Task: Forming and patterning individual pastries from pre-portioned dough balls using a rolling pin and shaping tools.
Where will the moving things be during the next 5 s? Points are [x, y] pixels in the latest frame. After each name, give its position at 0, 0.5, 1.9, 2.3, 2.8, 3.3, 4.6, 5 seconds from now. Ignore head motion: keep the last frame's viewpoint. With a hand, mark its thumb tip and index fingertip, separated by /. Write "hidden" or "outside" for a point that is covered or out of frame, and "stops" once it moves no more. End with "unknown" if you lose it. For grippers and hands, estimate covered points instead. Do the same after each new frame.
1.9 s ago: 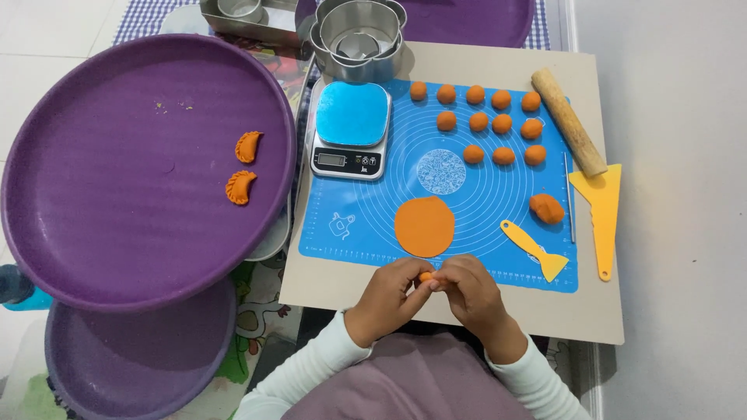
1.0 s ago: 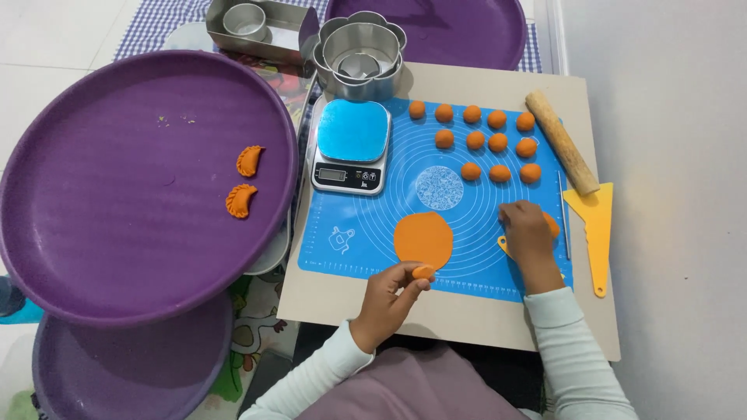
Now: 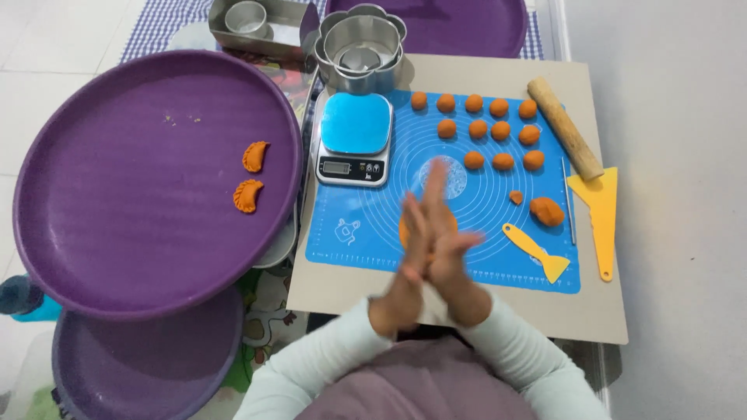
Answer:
small rounded orange dough piece: [430, 257] [442, 247] [427, 225] [427, 234] stops
left hand: [399, 280]/[395, 209] [424, 263]/[432, 210] [417, 226]/[420, 212] [423, 238]/[428, 228] [422, 235]/[422, 234] [421, 235]/[420, 234] [422, 238]/[421, 232] [424, 242]/[421, 232]
right hand: [467, 252]/[434, 176] [484, 214]/[483, 146] [431, 228]/[431, 220] [430, 237]/[427, 230] [428, 239]/[429, 231] [430, 236]/[433, 235] [435, 236]/[431, 234] [441, 246]/[432, 241]

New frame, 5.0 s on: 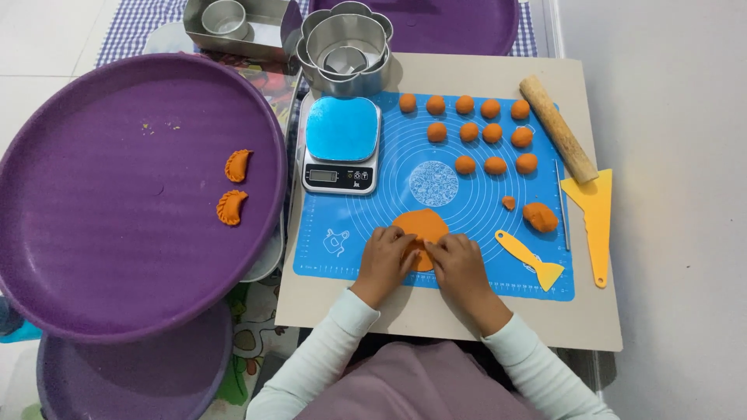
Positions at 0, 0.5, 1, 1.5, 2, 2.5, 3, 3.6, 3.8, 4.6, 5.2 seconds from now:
small yellow plastic scraper: [529, 258] [529, 258] [529, 258] [529, 258] [517, 252] [525, 256] [503, 248] [442, 247] [441, 245] [441, 259] [445, 231]
left hand: [416, 250]/[413, 239] [414, 247]/[412, 240] [414, 255]/[411, 246] [417, 260]/[415, 249] [420, 262]/[413, 233] [417, 272]/[398, 234] [424, 297]/[411, 259] [419, 303]/[410, 264] [418, 302]/[410, 265] [419, 302]/[410, 264] [405, 288]/[402, 273]
right hand: [434, 253]/[425, 247] [437, 255]/[428, 249] [438, 256]/[428, 249] [435, 249]/[425, 245] [503, 249]/[508, 237] [509, 256]/[521, 247] [492, 243]/[504, 248] [430, 255]/[440, 268] [433, 252]/[439, 260] [436, 262]/[445, 273] [442, 231]/[442, 233]

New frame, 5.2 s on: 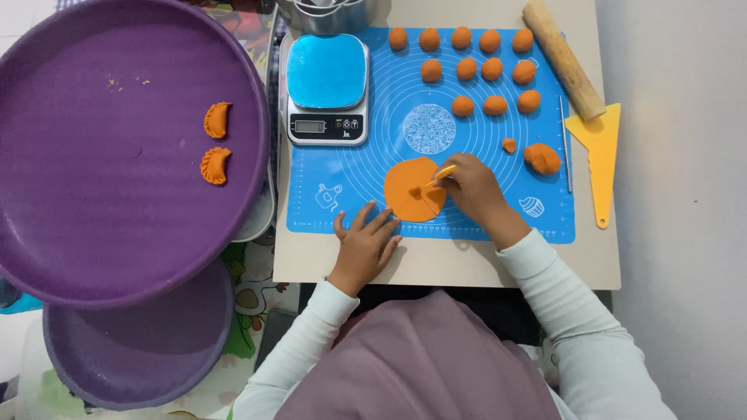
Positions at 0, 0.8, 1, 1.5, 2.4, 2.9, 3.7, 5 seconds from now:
small yellow plastic scraper: [440, 176] [453, 167] [475, 147] [427, 160] [420, 127] [402, 166] [369, 155] [416, 207]
left hand: [401, 238]/[398, 223] [397, 235]/[395, 221] [396, 234]/[394, 219] [393, 232]/[392, 217] [395, 233]/[391, 215] [390, 231]/[386, 208] [387, 231]/[384, 206] [381, 231]/[378, 207]
right hand: [438, 177]/[438, 180] [451, 165]/[450, 171] [466, 154]/[468, 155] [413, 172]/[417, 158] [409, 147]/[407, 133] [397, 179]/[390, 168] [369, 166]/[362, 158] [401, 208]/[412, 202]

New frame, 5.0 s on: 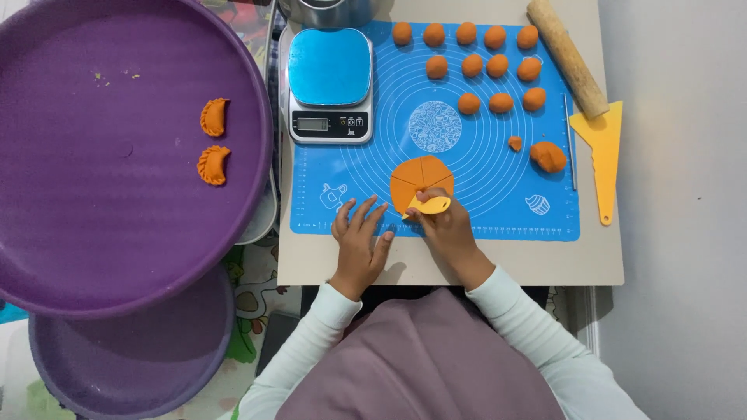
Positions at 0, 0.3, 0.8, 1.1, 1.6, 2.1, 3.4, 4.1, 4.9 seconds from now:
small yellow plastic scraper: [425, 207] [416, 219] [511, 188] [509, 174] [520, 186] stops
left hand: [391, 232]/[386, 207] [390, 232]/[386, 206] [381, 200]/[376, 182] [398, 175]/[395, 164] [405, 169]/[403, 160] [407, 165]/[406, 167] [421, 207]/[409, 177] [440, 228]/[428, 193] [439, 223]/[435, 199]
right hand: [410, 208]/[421, 202] [401, 222]/[410, 212] [500, 199]/[518, 165] [493, 175]/[501, 154] [414, 157]/[419, 157] [416, 163]/[414, 154] [420, 176]/[420, 178] [421, 175]/[426, 181] [421, 172]/[427, 180]

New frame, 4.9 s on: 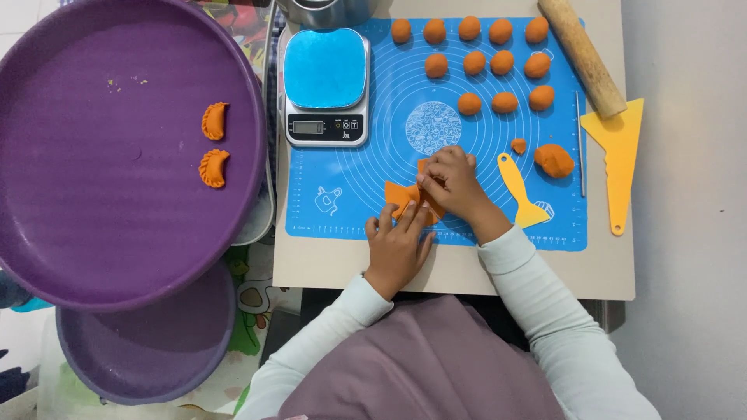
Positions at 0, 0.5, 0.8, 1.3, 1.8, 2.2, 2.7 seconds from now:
left hand: [432, 230]/[428, 205] [430, 229]/[424, 204] [434, 233]/[419, 201] [437, 233]/[418, 197] [440, 243]/[427, 204] stops

